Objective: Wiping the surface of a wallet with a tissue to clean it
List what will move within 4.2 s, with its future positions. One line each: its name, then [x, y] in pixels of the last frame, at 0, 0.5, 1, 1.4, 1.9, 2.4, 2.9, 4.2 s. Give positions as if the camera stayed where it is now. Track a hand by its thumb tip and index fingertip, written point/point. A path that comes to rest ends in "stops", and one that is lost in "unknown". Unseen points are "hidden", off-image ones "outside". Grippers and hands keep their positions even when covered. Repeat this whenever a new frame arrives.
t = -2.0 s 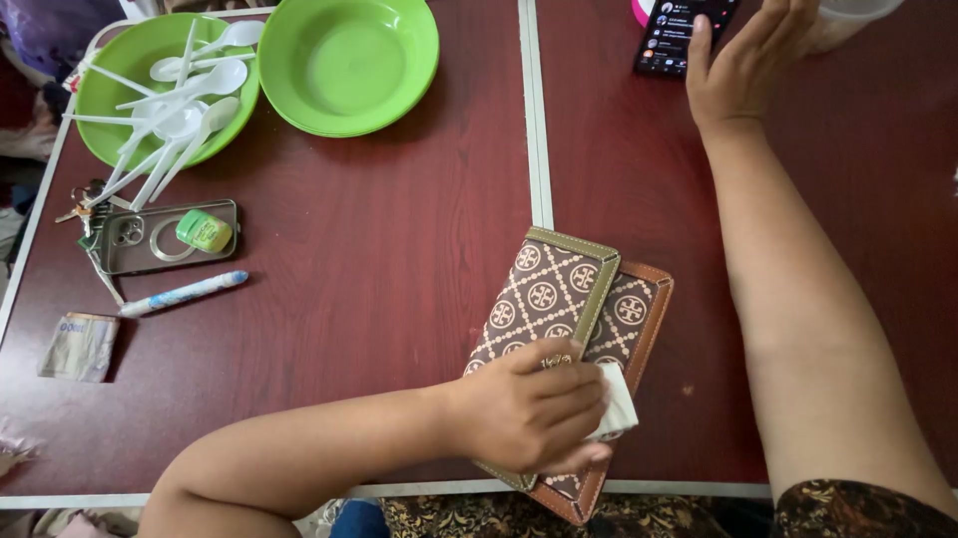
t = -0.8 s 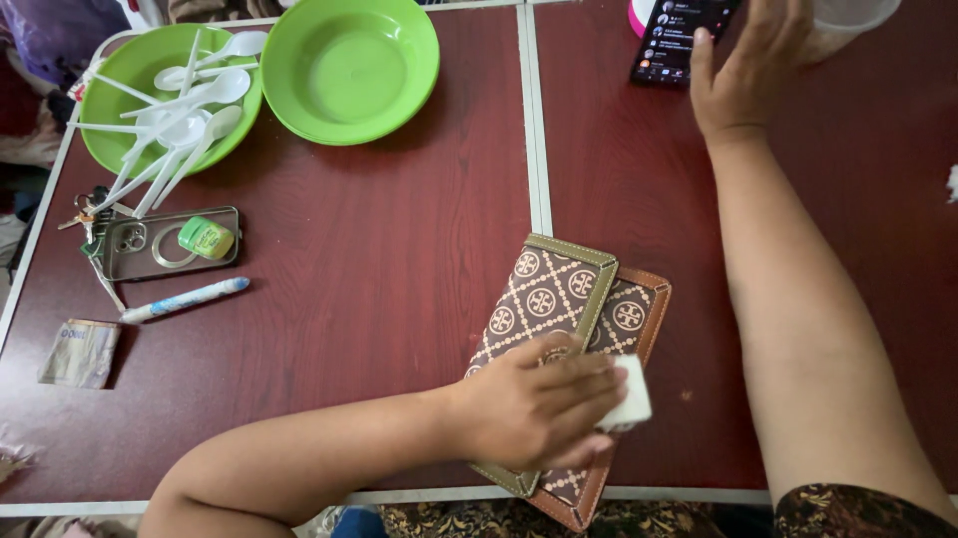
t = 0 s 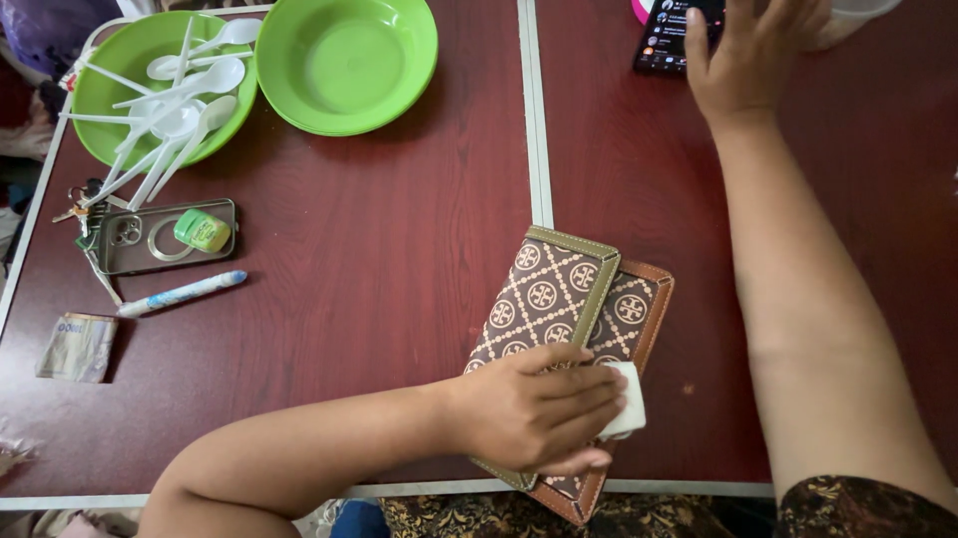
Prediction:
folded white tissue: [626, 400] [625, 397] [620, 421] [615, 399] [627, 380] [618, 408] [621, 413] [624, 391]
left hand: [612, 460]/[621, 405] [613, 453]/[616, 401] [610, 474]/[617, 424] [612, 449]/[600, 402] [607, 432]/[623, 375] [608, 457]/[605, 412] [610, 458]/[613, 414] [614, 461]/[616, 404]
right hand: [697, 10]/outside [716, 15]/outside [707, 24]/outside [678, 60]/[704, 14] [670, 72]/[691, 26] [669, 63]/[689, 26] [670, 63]/[689, 25] [709, 51]/[717, 20]

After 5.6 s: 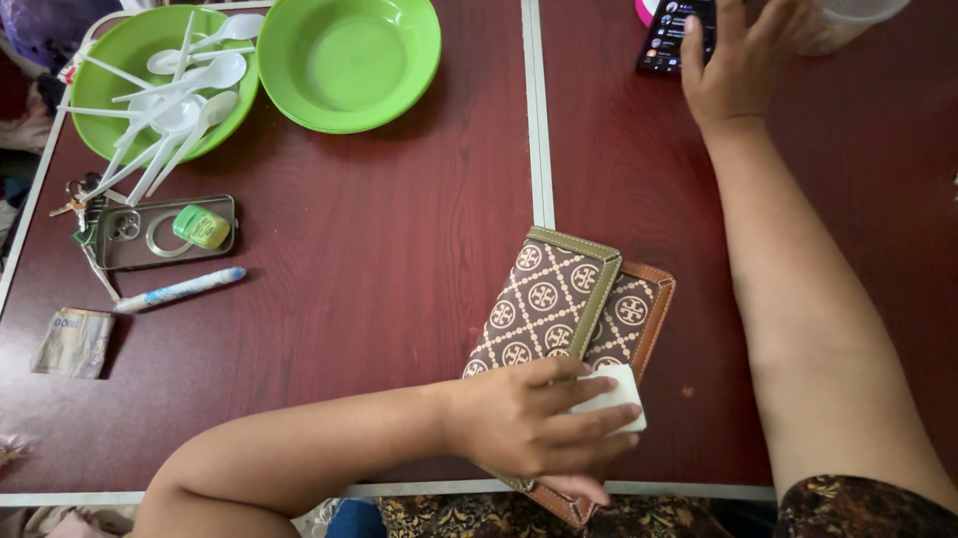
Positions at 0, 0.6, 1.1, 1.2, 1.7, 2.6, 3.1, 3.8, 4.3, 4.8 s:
folded white tissue: [615, 396] [623, 403] [629, 402] [632, 401] [643, 366] [638, 356] [646, 337] [652, 324] [635, 359] [647, 358]
left hand: [608, 510]/[632, 437] [612, 503]/[619, 426] [622, 470]/[623, 392] [626, 487]/[622, 389] [636, 468]/[640, 354] [656, 444]/[627, 360] [651, 429]/[641, 334] [648, 424]/[650, 320] [655, 441]/[621, 363] [650, 444]/[645, 365]
right hand: [692, 15]/outside [723, 10]/outside [716, 19]/[711, 9] [712, 22]/[710, 13] [703, 36]/[699, 11] [702, 46]/[701, 13] [695, 49]/[701, 15] [695, 49]/[701, 20] [695, 47]/[704, 29] [696, 47]/[703, 28]

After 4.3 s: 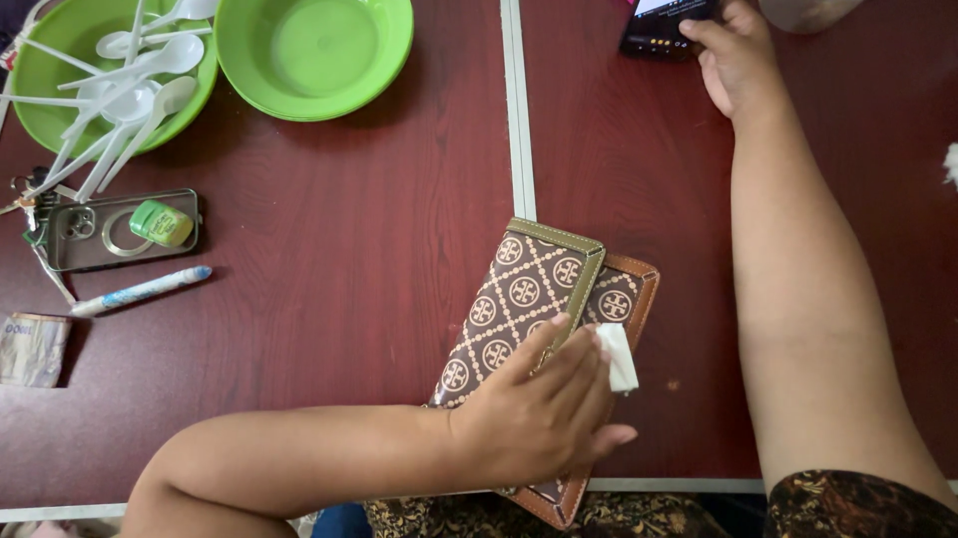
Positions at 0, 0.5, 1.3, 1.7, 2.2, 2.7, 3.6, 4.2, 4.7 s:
folded white tissue: [618, 357] [631, 357] [636, 356] [628, 339] [599, 381] [630, 326] [627, 329] [624, 344] [627, 339]
left hand: [638, 443]/[604, 362] [633, 446]/[629, 364] [630, 440]/[632, 359] [631, 434]/[621, 336] [622, 500]/[587, 383] [623, 427]/[624, 319] [628, 436]/[621, 321] [628, 433]/[616, 342] [629, 432]/[617, 336]

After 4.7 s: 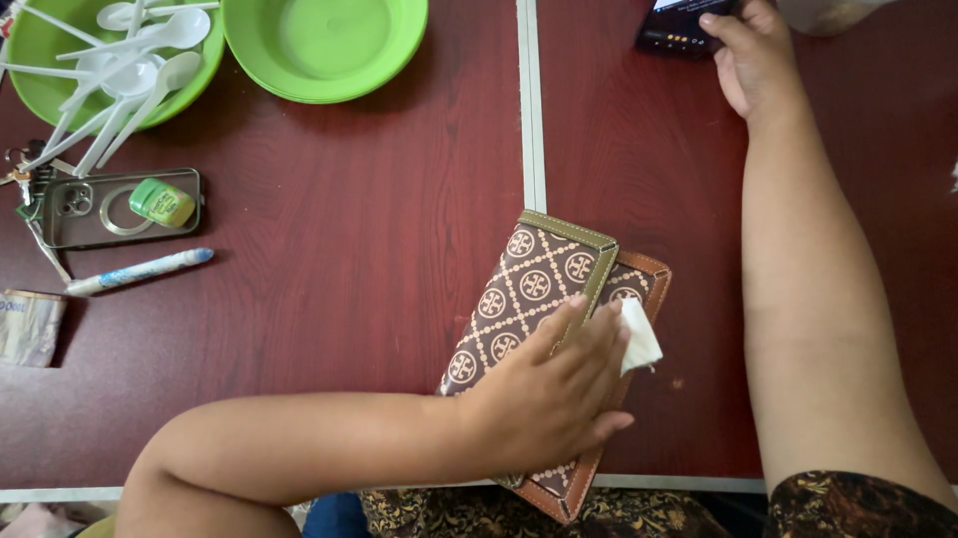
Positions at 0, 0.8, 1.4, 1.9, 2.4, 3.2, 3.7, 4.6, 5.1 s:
black smartphone: [683, 25] [682, 24] [684, 23] [683, 22] [682, 21] [678, 13] [678, 13] [694, 0] outside
right hand: [701, 20]/outside [671, 58]/[695, 7] [670, 59]/[694, 8] [668, 57]/[691, 10] outside outside outside [697, 2]/outside outside

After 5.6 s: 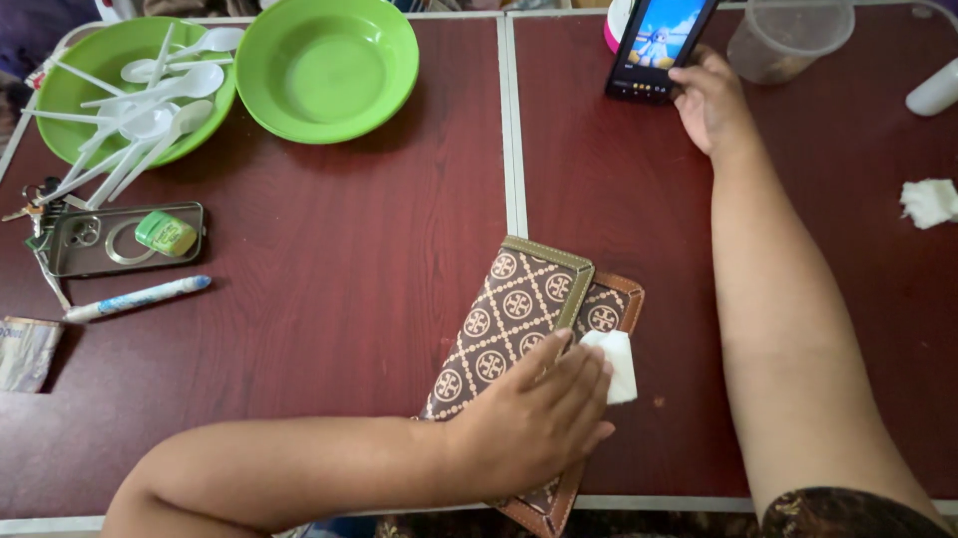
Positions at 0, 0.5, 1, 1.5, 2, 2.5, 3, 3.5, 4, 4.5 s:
black smartphone: [659, 46] [652, 56] [657, 48] [653, 55] [651, 62] [652, 61] [651, 67] stops
left hand: [614, 435]/[611, 368] [612, 423]/[594, 354] [611, 430]/[606, 349] [609, 436]/[613, 356] [606, 434]/[607, 355] [603, 431]/[615, 348] [607, 430]/[609, 362] [610, 436]/[606, 370] stops
right hand: [670, 75]/[678, 53] [657, 97]/[672, 59] [640, 108]/[654, 56] [638, 106]/[655, 59] [641, 105]/[655, 57] [627, 104]/[660, 53] [625, 95]/[659, 49] [624, 100]/[661, 50] [659, 63]/[668, 47] [664, 57]/[666, 45]

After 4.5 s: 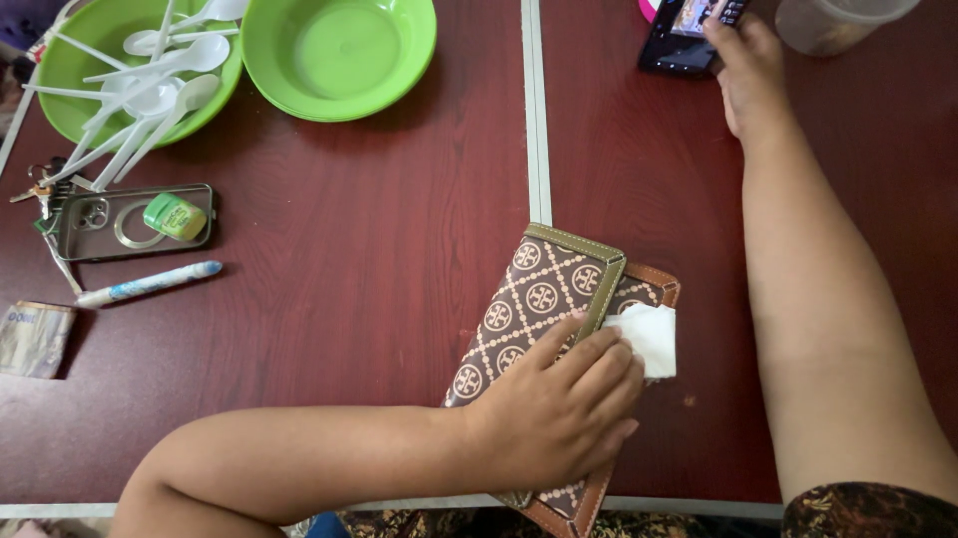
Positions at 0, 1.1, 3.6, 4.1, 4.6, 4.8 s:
folded white tissue: [647, 339] [645, 336] [610, 371] [606, 349] [607, 390] [614, 316]

